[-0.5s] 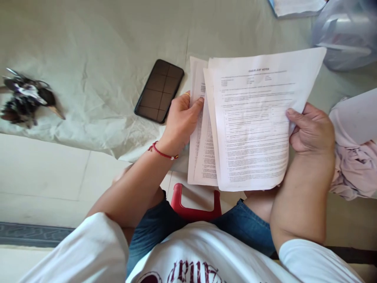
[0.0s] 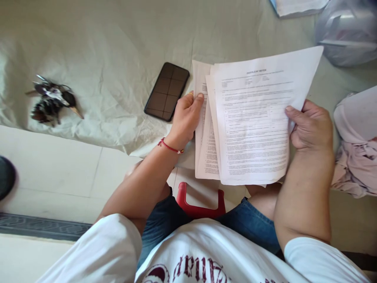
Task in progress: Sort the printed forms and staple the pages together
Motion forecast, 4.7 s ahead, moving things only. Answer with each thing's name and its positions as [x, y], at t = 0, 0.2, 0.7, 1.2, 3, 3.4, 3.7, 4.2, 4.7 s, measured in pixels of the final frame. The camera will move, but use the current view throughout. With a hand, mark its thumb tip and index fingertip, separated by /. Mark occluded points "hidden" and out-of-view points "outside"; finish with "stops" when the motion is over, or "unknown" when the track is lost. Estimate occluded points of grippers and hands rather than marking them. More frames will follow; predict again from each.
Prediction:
stack of printed forms: [250, 119] [250, 119] [248, 119] [245, 119] [257, 111] stops
left hand: [206, 87]/[205, 102] [206, 84]/[206, 103] [212, 89]/[202, 106] [211, 90]/[197, 110] [205, 91]/[201, 109] [206, 91]/[199, 111] stops
right hand: [282, 111]/[286, 99] [280, 110]/[284, 99] [277, 106]/[281, 100] [278, 106]/[285, 107] [310, 98]/[316, 103] [308, 98]/[314, 102] [308, 98]/[314, 103] [304, 97]/[312, 103] [304, 97]/[312, 102]

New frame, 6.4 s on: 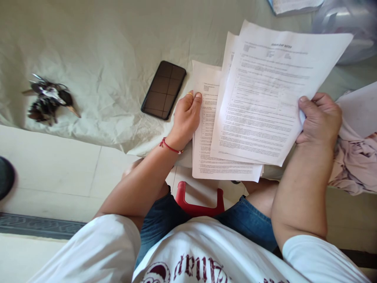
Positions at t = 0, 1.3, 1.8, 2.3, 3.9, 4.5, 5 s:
stack of printed forms: [252, 110] [241, 115] [242, 115] [249, 113] [249, 112] [239, 117] [235, 118]
left hand: [204, 89]/[191, 110] [201, 80]/[201, 98] [202, 82]/[198, 101] [205, 83]/[195, 103] [203, 82]/[198, 103] [205, 83]/[198, 103] [202, 81]/[198, 103]
right hand: [297, 95]/[304, 100] [275, 106]/[278, 106] [275, 104]/[278, 108] unknown

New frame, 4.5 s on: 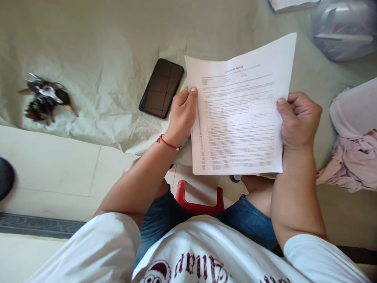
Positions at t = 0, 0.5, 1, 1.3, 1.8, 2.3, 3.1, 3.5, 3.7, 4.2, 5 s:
stack of printed forms: [237, 115] [233, 115] [229, 119] [230, 116] [244, 89] [289, 57] [256, 95] [256, 103] [263, 85] [269, 51] [271, 55]
left hand: [202, 81]/[196, 101] [200, 78]/[196, 101] [205, 82]/[191, 101] [201, 78]/[194, 98] [211, 77]/[211, 78] [219, 107]/[217, 95] [221, 137]/[220, 116] [226, 133]/[228, 106] [225, 128]/[228, 97] [223, 116]/[227, 97] [225, 113]/[226, 92]
right hand: [276, 99]/[276, 105] [271, 105]/[271, 111] [248, 121]/[253, 120] [256, 114]/[269, 106] [267, 112]/[264, 106] [322, 107]/[304, 88] [264, 130]/[270, 112] unknown

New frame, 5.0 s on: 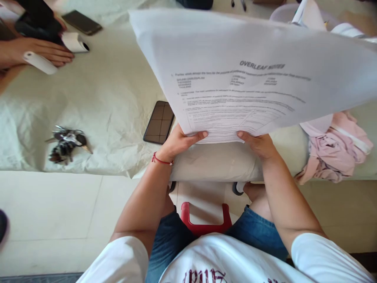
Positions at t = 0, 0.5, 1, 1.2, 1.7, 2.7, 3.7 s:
stack of printed forms: [233, 94] [226, 97] [227, 104] [227, 106] [220, 114] [220, 114] [227, 97]
left hand: [210, 135]/[209, 119] [205, 121]/[210, 120] [203, 117]/[209, 121] [201, 116]/[208, 122] [198, 113]/[204, 119] [202, 116]/[206, 120] [208, 131]/[205, 119]
right hand: [236, 133]/[236, 114] [250, 123]/[241, 121] [246, 126]/[238, 125] [245, 127]/[237, 126] [245, 125]/[239, 123] [246, 124]/[243, 123] [255, 124]/[243, 111]

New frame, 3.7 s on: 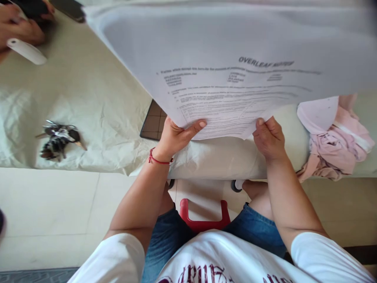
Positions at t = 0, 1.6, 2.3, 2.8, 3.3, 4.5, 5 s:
stack of printed forms: [230, 90] [227, 141] [227, 149] [228, 153] [227, 150] [229, 146] [225, 150]
left hand: [209, 126]/[206, 114] [209, 119]/[205, 132] [203, 118]/[202, 130] [203, 122]/[202, 129] [198, 120]/[202, 129] [201, 121]/[201, 129] [201, 120]/[199, 132]
right hand: [258, 120]/[246, 106] [255, 118]/[251, 122] [250, 123]/[249, 128] [255, 123]/[254, 124] [254, 120]/[254, 125] [262, 113]/[259, 124] [252, 118]/[253, 124]

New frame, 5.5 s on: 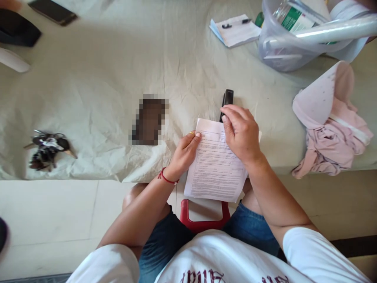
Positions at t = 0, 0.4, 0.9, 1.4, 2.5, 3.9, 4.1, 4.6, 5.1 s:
stack of printed forms: [218, 161] [218, 161] [215, 163] [215, 163] [218, 156] [214, 154] [215, 153] [218, 156] [219, 158]
left hand: [206, 130]/[199, 146] [206, 131]/[199, 146] [210, 135]/[199, 149] [210, 135]/[198, 149] [191, 125]/[183, 141] [187, 122]/[178, 140] [191, 124]/[185, 138] [200, 129]/[202, 136] unknown
right hand: [224, 116]/[216, 112] [212, 124]/[206, 122] [204, 123]/[203, 129] [203, 124]/[205, 130] [247, 128]/[249, 134] [233, 125]/[234, 123] [235, 127]/[238, 125] [235, 128]/[238, 126] [233, 121]/[237, 111]

